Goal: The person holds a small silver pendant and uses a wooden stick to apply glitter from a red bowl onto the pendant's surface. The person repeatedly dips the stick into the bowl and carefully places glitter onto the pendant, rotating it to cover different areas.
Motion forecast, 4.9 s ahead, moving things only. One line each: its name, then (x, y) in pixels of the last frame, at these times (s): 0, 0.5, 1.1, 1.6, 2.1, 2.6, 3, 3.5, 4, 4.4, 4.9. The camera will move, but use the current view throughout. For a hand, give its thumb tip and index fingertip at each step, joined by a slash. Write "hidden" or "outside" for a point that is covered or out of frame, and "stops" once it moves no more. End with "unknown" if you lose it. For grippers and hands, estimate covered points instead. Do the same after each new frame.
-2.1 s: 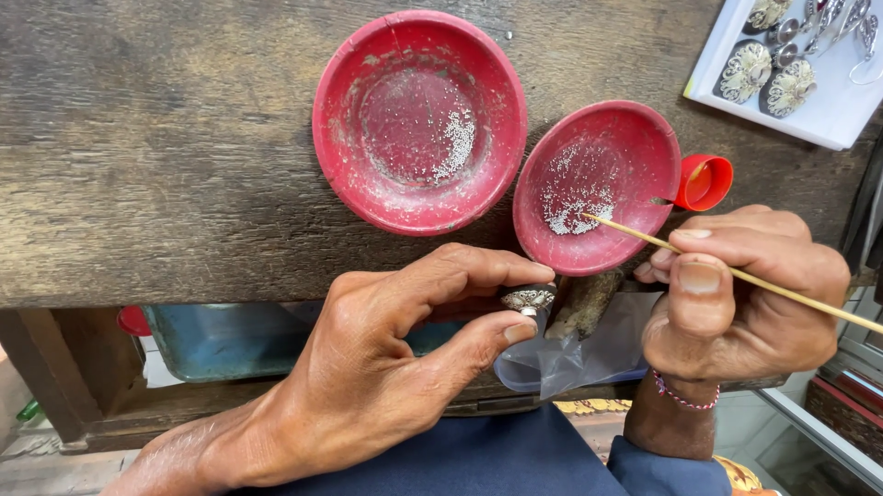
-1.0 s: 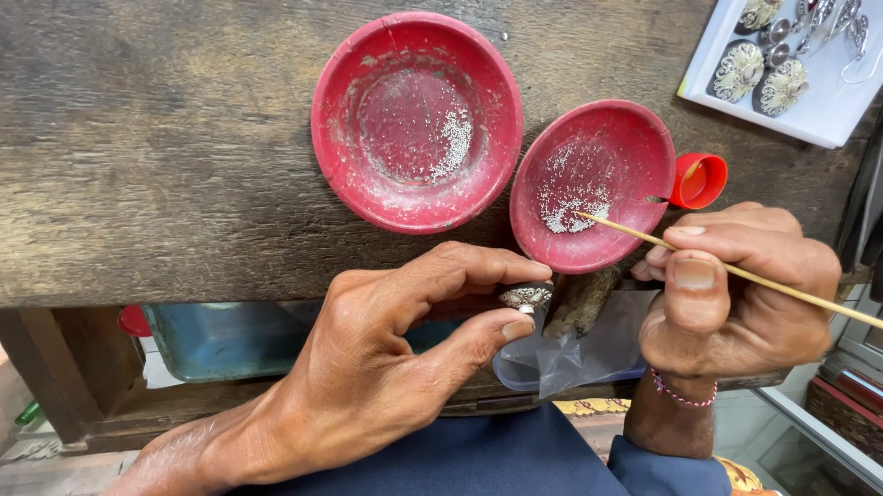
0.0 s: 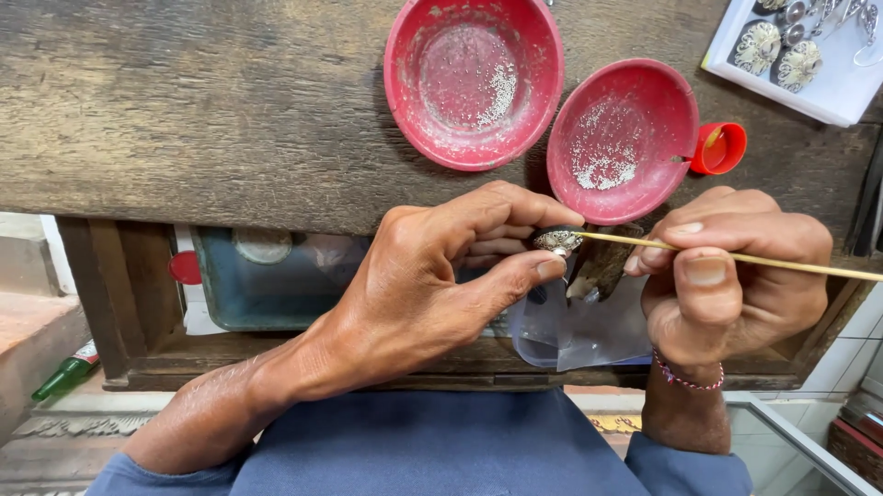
thin wooden stick: (731, 256) (730, 256) (729, 257) (773, 251) (736, 286) (728, 282) (726, 282) (728, 284) (773, 273) outside (882, 222)
right hand: (705, 242)/(697, 235) (701, 242)/(696, 236) (707, 241)/(704, 237) (779, 242)/(763, 228) (699, 264)/(695, 256) (683, 256)/(686, 251) (687, 259)/(687, 252) (689, 260)/(680, 254) (756, 255)/(753, 248) (859, 191)/(852, 193) (822, 171)/(814, 174)

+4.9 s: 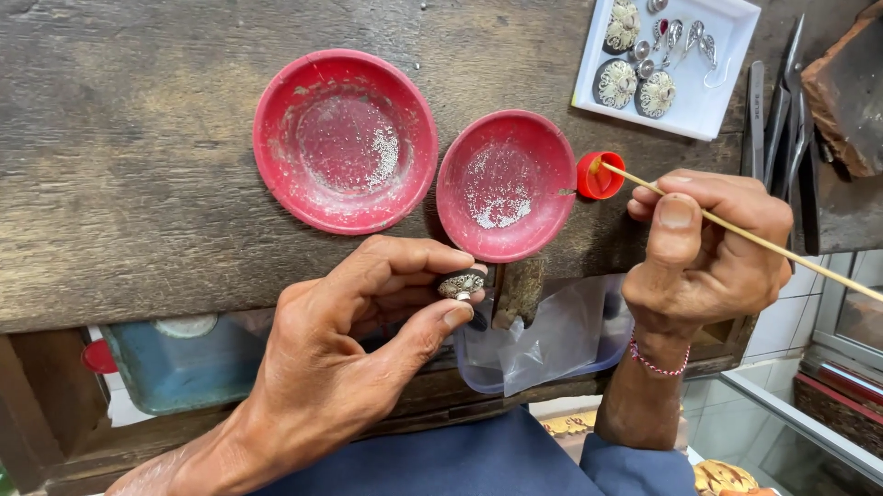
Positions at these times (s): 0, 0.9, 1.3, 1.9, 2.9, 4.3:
thin wooden stick: (742, 231) (702, 266) (620, 339) (622, 344) (619, 346) (643, 250)
right hand: (686, 192)/(684, 191) (701, 254)/(681, 243) (585, 323)/(585, 303) (569, 321)/(567, 300) (559, 330)/(559, 298) (610, 226)/(610, 227)

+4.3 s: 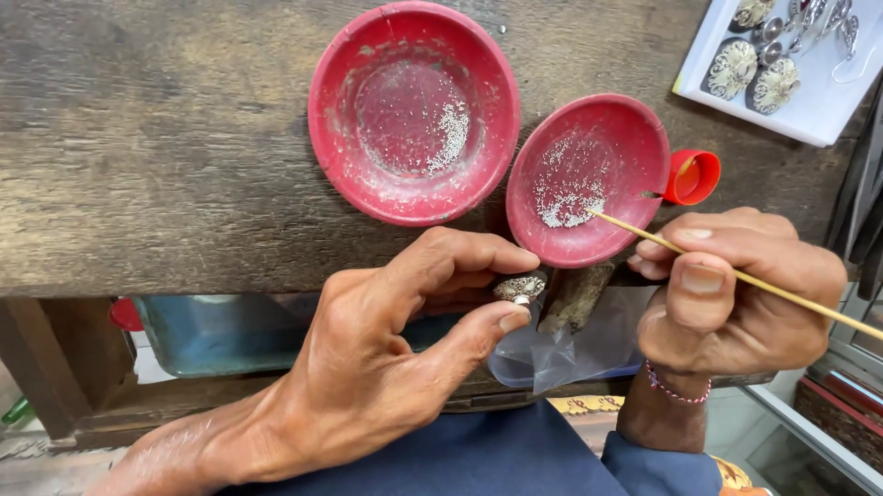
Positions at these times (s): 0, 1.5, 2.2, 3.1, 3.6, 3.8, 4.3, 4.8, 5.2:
thin wooden stick: (737, 274) (736, 262) (740, 263) (718, 314) (709, 315) (708, 313) (710, 315) stops
left hand: (520, 314)/(524, 259) (521, 316)/(526, 257) (518, 314)/(530, 257) (525, 329)/(528, 274) stops
right hand: (704, 243)/(694, 240) (706, 231)/(702, 236) (704, 230)/(703, 233) (702, 303)/(695, 282) (679, 299)/(670, 282) (673, 296)/(668, 281) (677, 301)/(674, 282) (673, 298)/(662, 280) (682, 304)/(672, 281)

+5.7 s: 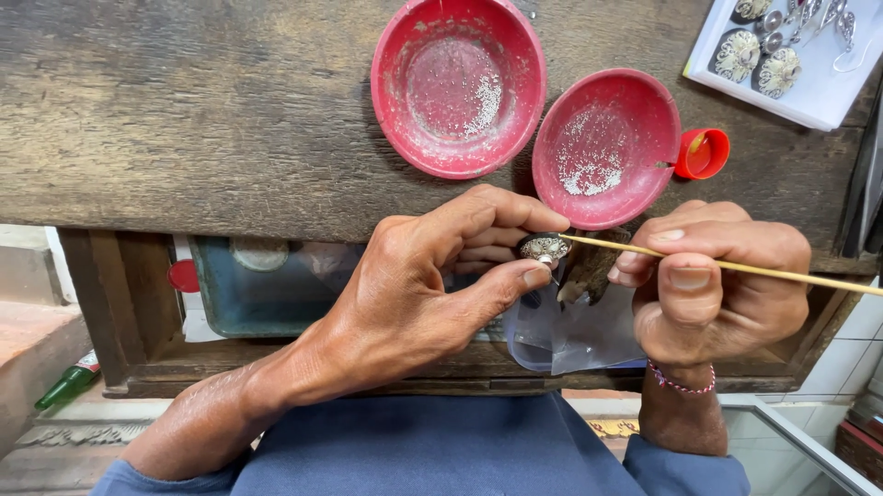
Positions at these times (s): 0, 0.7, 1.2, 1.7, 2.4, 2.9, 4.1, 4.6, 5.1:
thin wooden stick: (722, 265) (726, 248) (749, 255) (748, 235) (743, 233) (752, 235) (719, 270) stops
right hand: (688, 249)/(673, 240) (684, 227)/(666, 232) (708, 235)/(685, 230) (712, 200)/(704, 210) (702, 200)/(689, 211) (712, 204)/(709, 209) (686, 255)/(681, 246) (682, 244)/(648, 262) (688, 249)/(654, 256)

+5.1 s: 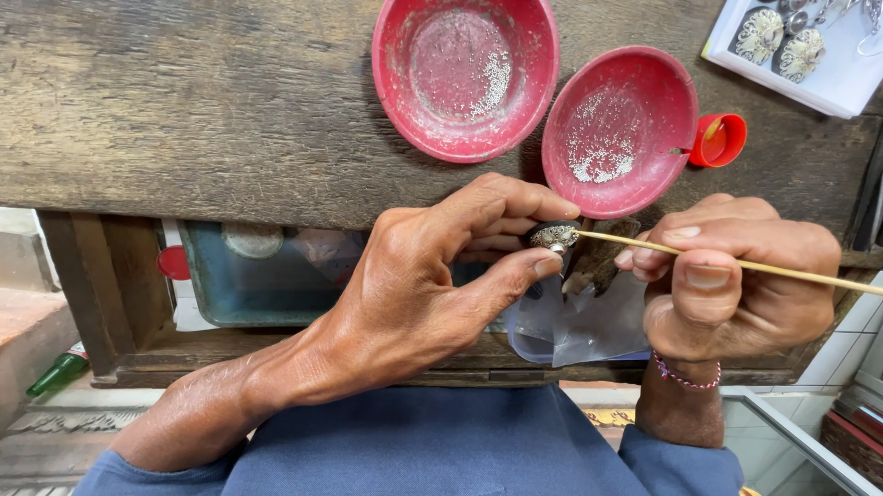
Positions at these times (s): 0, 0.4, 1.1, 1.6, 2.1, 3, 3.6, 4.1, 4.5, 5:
thin wooden stick: (730, 262) (728, 262) (727, 264) (726, 264) (726, 265) (780, 244) outside (882, 217) (874, 213) (804, 252)
right hand: (706, 239)/(666, 246) (704, 238)/(668, 241) (701, 241)/(666, 236) (705, 241)/(667, 239) (708, 257)/(673, 250) (788, 230)/(762, 223) (851, 178)/(835, 184) (828, 164)/(817, 168) (833, 163)/(818, 167) (820, 242)/(764, 239)

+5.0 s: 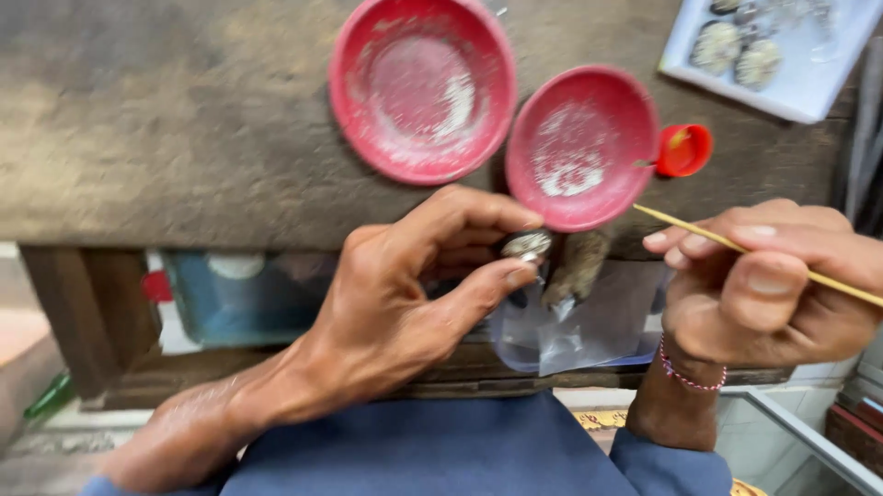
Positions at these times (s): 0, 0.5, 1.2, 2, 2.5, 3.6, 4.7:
thin wooden stick: (770, 259) (700, 295) (701, 294) (703, 299) (744, 287) (727, 226) (735, 225)
right hand: (781, 250)/(734, 245) (664, 277)/(640, 256) (660, 270)/(636, 254) (661, 268)/(632, 254) (708, 260)/(700, 248) (695, 195)/(692, 199) (704, 199)/(702, 202)

